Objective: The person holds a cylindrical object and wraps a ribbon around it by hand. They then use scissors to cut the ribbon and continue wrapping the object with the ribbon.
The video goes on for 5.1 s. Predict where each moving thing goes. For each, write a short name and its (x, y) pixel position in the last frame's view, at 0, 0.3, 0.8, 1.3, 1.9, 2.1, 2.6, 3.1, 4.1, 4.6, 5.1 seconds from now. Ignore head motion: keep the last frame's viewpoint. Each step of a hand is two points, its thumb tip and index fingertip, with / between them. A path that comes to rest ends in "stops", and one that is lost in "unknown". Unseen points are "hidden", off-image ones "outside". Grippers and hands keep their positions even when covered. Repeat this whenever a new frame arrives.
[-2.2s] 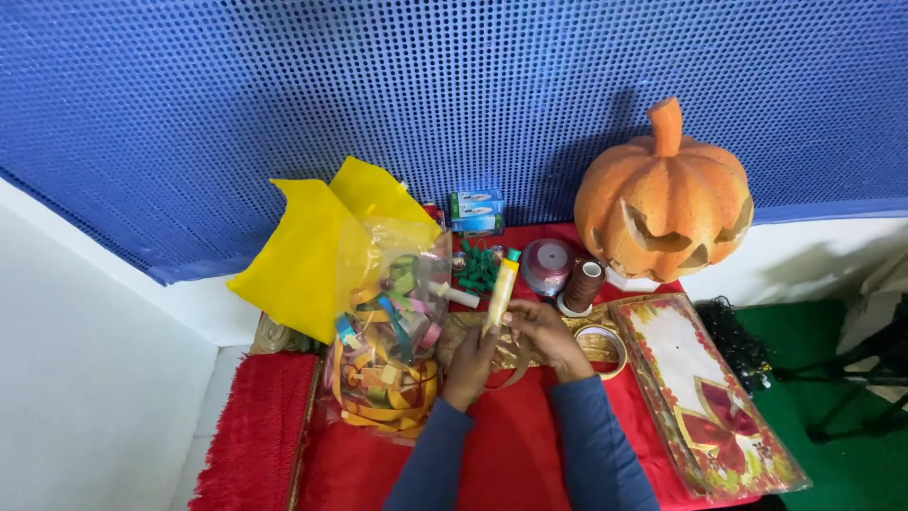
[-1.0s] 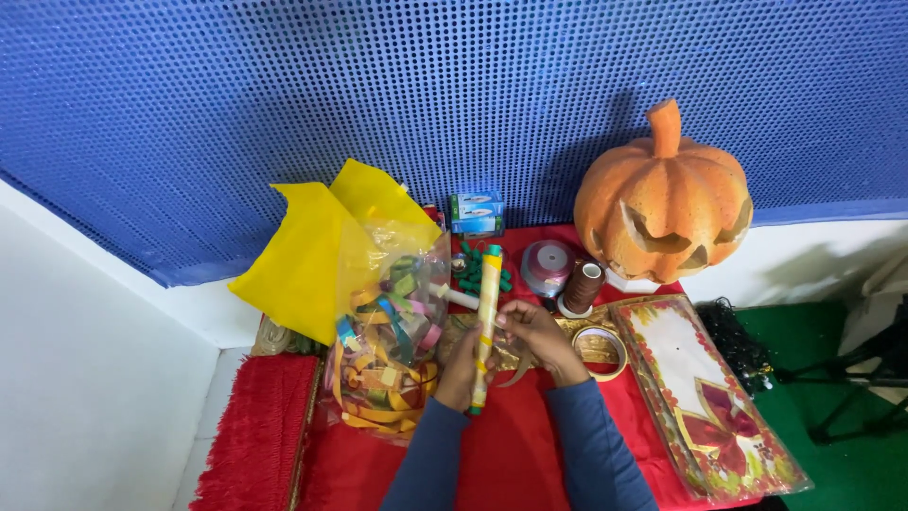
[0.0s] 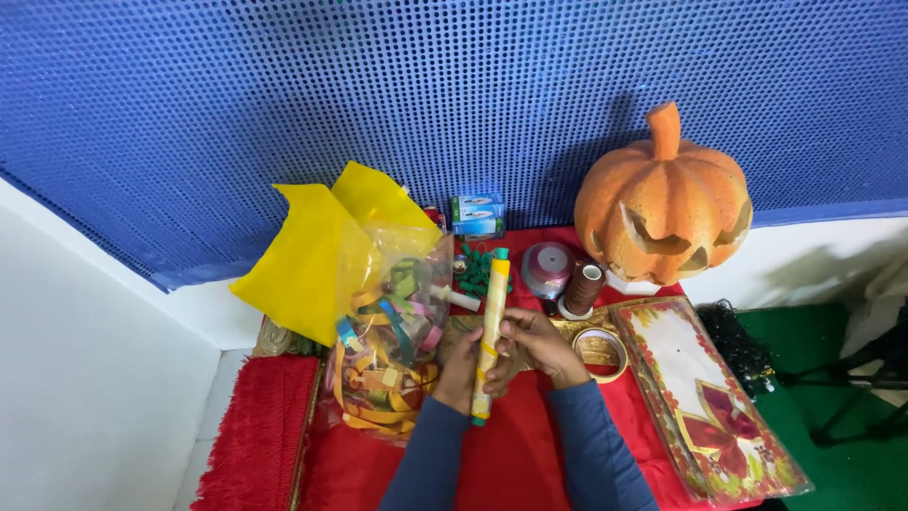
yellow cylinder with green tips: (491, 335) (492, 326) (487, 323) (481, 325) (481, 327) (482, 329) (488, 331) (489, 320) stops
left hand: (480, 327)/(503, 349) (483, 324)/(493, 339) (485, 323)/(493, 337) (476, 321)/(490, 338) (471, 319)/(488, 338) (471, 319)/(494, 342) (478, 318)/(504, 342) (481, 328)/(492, 334) (486, 324)/(496, 351) (476, 322)/(495, 344) (480, 318)/(501, 343)

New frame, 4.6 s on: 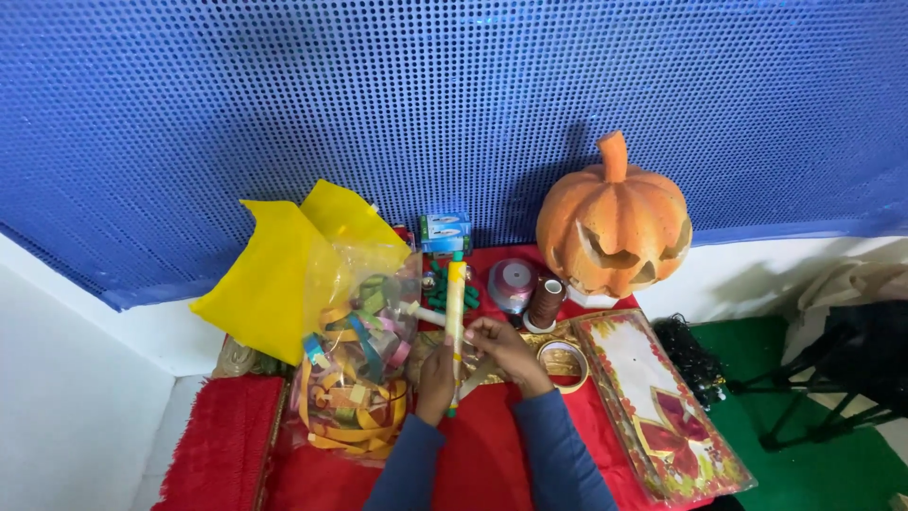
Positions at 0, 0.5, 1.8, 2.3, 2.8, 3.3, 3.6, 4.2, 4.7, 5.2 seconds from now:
cream satin ribbon: (475, 356) (479, 357) (466, 356) (460, 342) stops
left hand: (446, 338)/(465, 359) (450, 334)/(470, 359) (445, 337)/(457, 351) (439, 336)/(459, 355) (432, 334)/(452, 350) (437, 331)/(453, 348) (437, 334)/(452, 350) (438, 334)/(444, 339) (437, 334)/(450, 349) (430, 329)/(442, 336)

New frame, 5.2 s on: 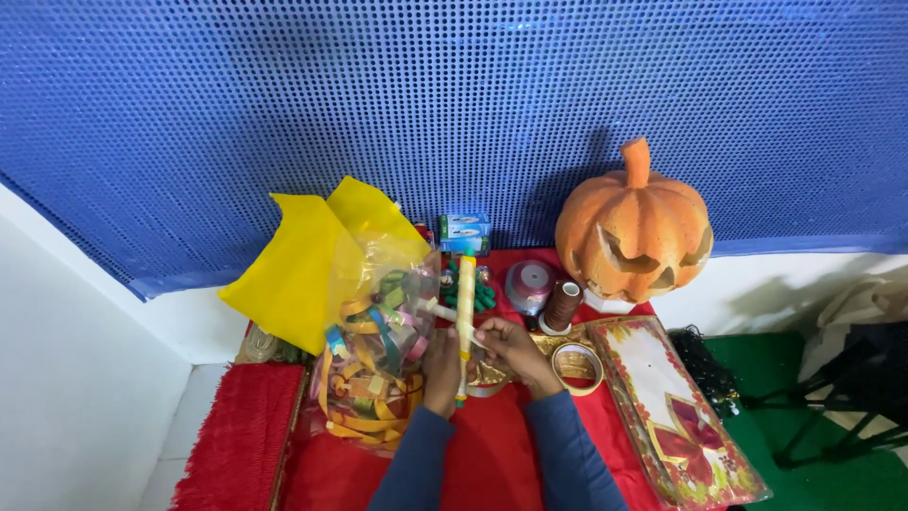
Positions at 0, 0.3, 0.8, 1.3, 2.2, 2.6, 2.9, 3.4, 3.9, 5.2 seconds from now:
yellow cylinder with green tips: (464, 325) (466, 326) (471, 330) (473, 329) (478, 318) (460, 314) (465, 311) (468, 315) (467, 315) (481, 317)
left hand: (446, 327)/(457, 335) (458, 327)/(477, 350) (461, 327)/(480, 361) (457, 326)/(475, 364) (471, 335)/(479, 355) (455, 331)/(470, 350) (457, 327)/(476, 347) (456, 327)/(476, 349) (452, 322)/(473, 346) (473, 338)/(477, 362)

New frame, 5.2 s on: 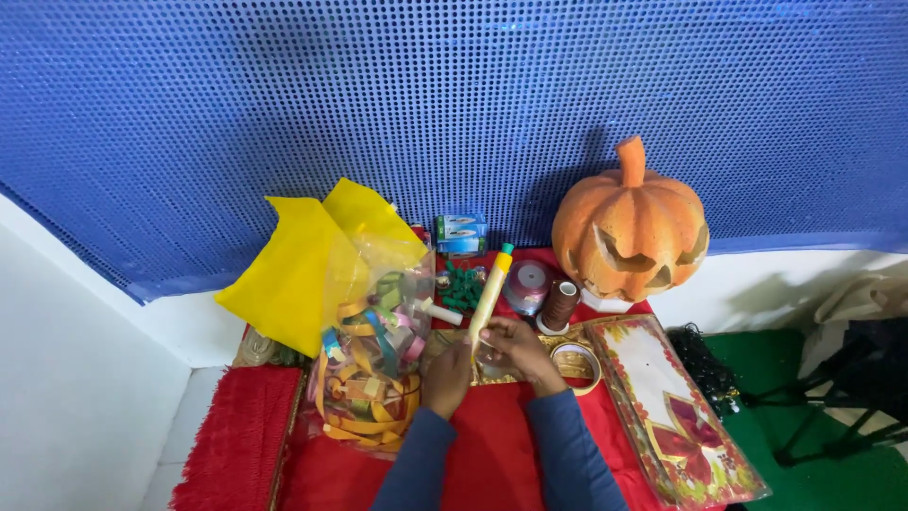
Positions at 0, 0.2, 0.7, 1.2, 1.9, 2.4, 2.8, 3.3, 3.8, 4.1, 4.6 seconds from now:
yellow cylinder with green tips: (480, 318) (479, 315) (463, 310) (465, 310) (468, 313) (470, 315) (472, 314) (479, 314) (473, 314) (468, 312) (463, 309)
left hand: (472, 339)/(476, 363) (476, 338)/(478, 352) (461, 331)/(467, 353) (454, 328)/(470, 351) (452, 320)/(472, 347) (453, 328)/(473, 355) (454, 332)/(474, 355) (460, 330)/(461, 338) (463, 334)/(469, 343) (457, 331)/(464, 345) (448, 329)/(455, 336)

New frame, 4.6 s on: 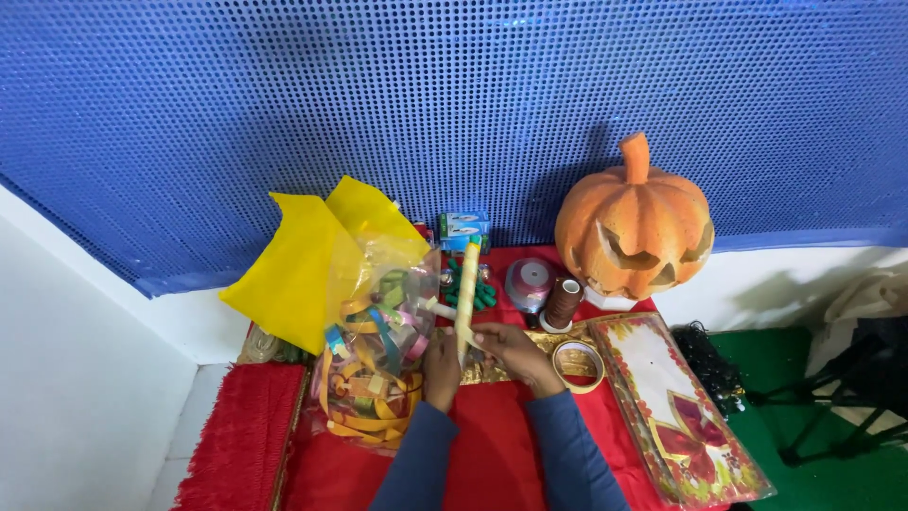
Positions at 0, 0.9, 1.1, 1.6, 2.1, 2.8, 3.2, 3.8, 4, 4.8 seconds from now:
yellow cylinder with green tips: (465, 307) (467, 306) (468, 309) (468, 311) (471, 312) (467, 322) (460, 325) (454, 321) stops
left hand: (450, 327)/(458, 334) (447, 327)/(459, 335) (446, 324)/(456, 340) (447, 326)/(458, 339) (460, 332)/(458, 338) (468, 336)/(467, 338) (470, 333)/(471, 340) (458, 329)/(465, 328) stops

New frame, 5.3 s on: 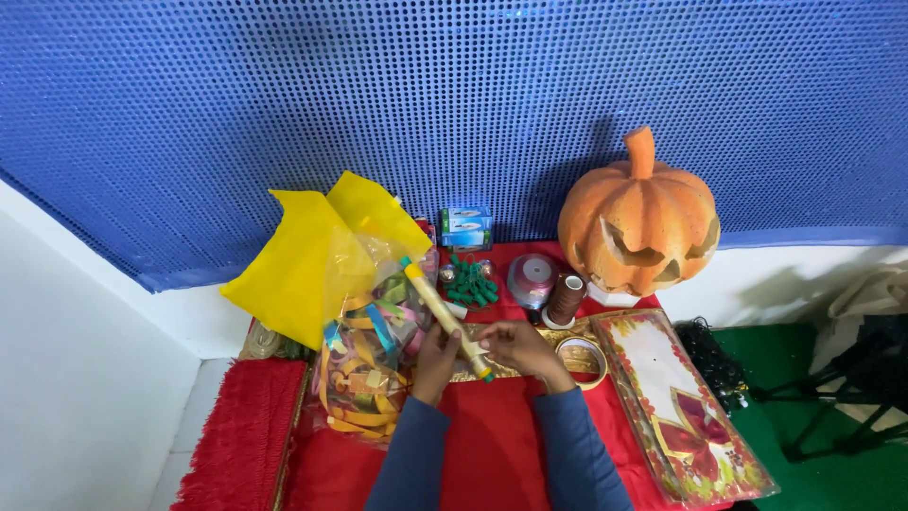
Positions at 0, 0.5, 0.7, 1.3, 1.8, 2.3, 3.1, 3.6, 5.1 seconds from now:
yellow cylinder with green tips: (447, 319) (446, 318) (444, 317) (444, 315) (441, 316) (436, 323) (434, 315) (429, 318) (412, 328)
left hand: (459, 331)/(455, 319) (452, 332)/(446, 311) (450, 332)/(448, 313) (452, 333)/(450, 307) (452, 333)/(442, 307) (462, 333)/(441, 311) (457, 331)/(431, 304) (452, 332)/(426, 301) (434, 330)/(422, 321)
right hand: (478, 342)/(478, 333) (483, 339)/(480, 325) (485, 339)/(480, 328) (482, 341)/(475, 323) (479, 337)/(473, 319) (479, 337)/(478, 316) (486, 337)/(483, 312) (484, 337)/(484, 313) (466, 353)/(461, 355)

